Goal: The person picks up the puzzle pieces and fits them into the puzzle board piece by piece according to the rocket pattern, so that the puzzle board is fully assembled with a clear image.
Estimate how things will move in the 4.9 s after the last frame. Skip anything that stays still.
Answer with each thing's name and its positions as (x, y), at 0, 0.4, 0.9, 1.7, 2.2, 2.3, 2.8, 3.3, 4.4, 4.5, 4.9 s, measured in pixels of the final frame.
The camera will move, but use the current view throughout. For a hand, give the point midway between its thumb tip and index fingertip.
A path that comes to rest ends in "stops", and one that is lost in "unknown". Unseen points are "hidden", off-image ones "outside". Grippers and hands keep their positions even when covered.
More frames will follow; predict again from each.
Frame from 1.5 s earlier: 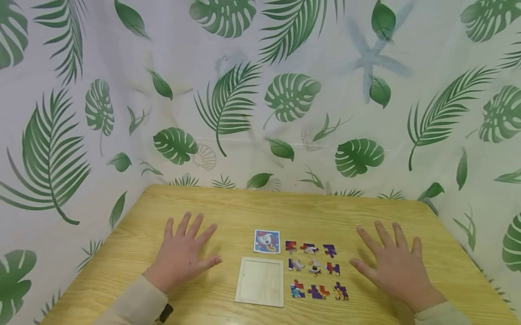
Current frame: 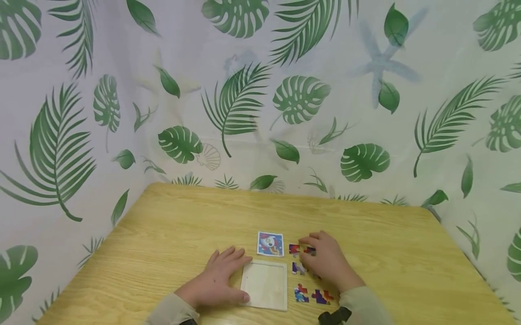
red and purple corner puzzle piece: (294, 248) (294, 248) (295, 249) (295, 246) (275, 256) (269, 260) (253, 267) stops
right hand: (305, 239) (303, 241) (302, 242) (301, 242) (284, 252) (278, 254) (264, 260) (263, 260) (305, 239) (311, 237) (319, 243)

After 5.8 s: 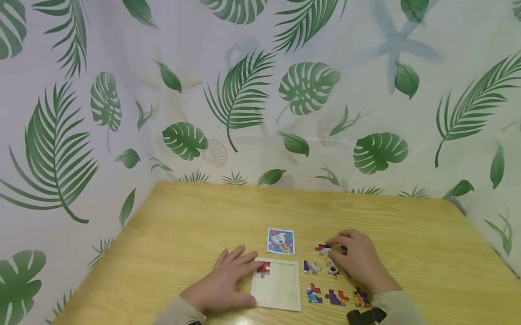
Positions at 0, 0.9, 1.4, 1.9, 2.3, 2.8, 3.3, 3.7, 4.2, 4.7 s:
red, white and purple edge puzzle piece: (324, 249) (324, 249) (323, 248) (299, 254) (281, 263) (277, 267) stops
right hand: (329, 240) (331, 241) (328, 241) (307, 247) (291, 257) (284, 260) (286, 260) (287, 259) (295, 250) (321, 241)

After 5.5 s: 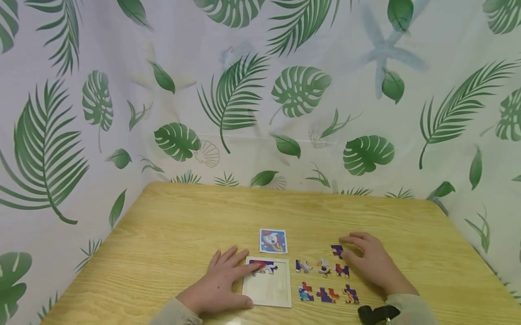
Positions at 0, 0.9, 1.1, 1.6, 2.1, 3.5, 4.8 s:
dark purple corner puzzle piece: (338, 251) (337, 251) (337, 251) (337, 249) (317, 248) (281, 266) (280, 267)
right hand: (341, 238) (341, 242) (341, 241) (340, 240) (321, 241) (289, 258) (305, 252)

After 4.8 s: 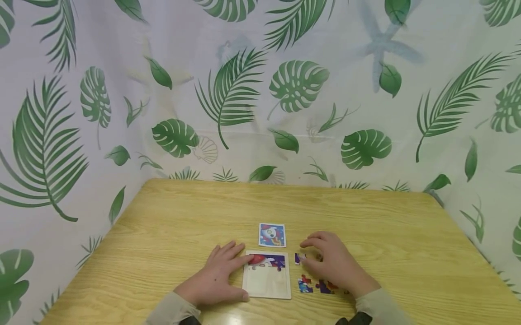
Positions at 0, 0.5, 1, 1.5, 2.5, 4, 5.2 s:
white puzzle piece with purple edge: (300, 258) (300, 258) (302, 259) (301, 259) (304, 258) (255, 273) (257, 271)
right hand: (304, 246) (309, 251) (308, 252) (308, 252) (311, 252) (268, 264) (269, 264)

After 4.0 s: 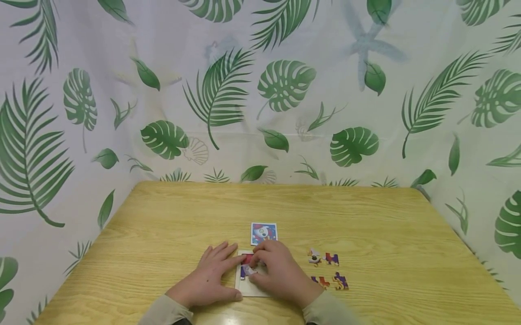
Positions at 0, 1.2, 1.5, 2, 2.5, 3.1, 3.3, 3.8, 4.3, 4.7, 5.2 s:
white dog-face puzzle piece: (314, 258) (314, 258) (314, 258) (314, 258) (314, 258) (314, 258) (314, 257) (314, 257) (315, 256) (314, 255) (300, 257)
right hand: (260, 263) (261, 263) (262, 261) (278, 245) (310, 238) (319, 245) (319, 246) (318, 249) (320, 248) (319, 248) (307, 251)

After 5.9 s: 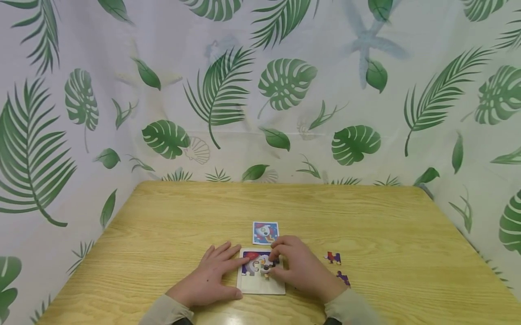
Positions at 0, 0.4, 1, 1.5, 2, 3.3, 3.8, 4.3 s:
right hand: (277, 259) (272, 261) (271, 260) (271, 260) (278, 253) (335, 246) stops

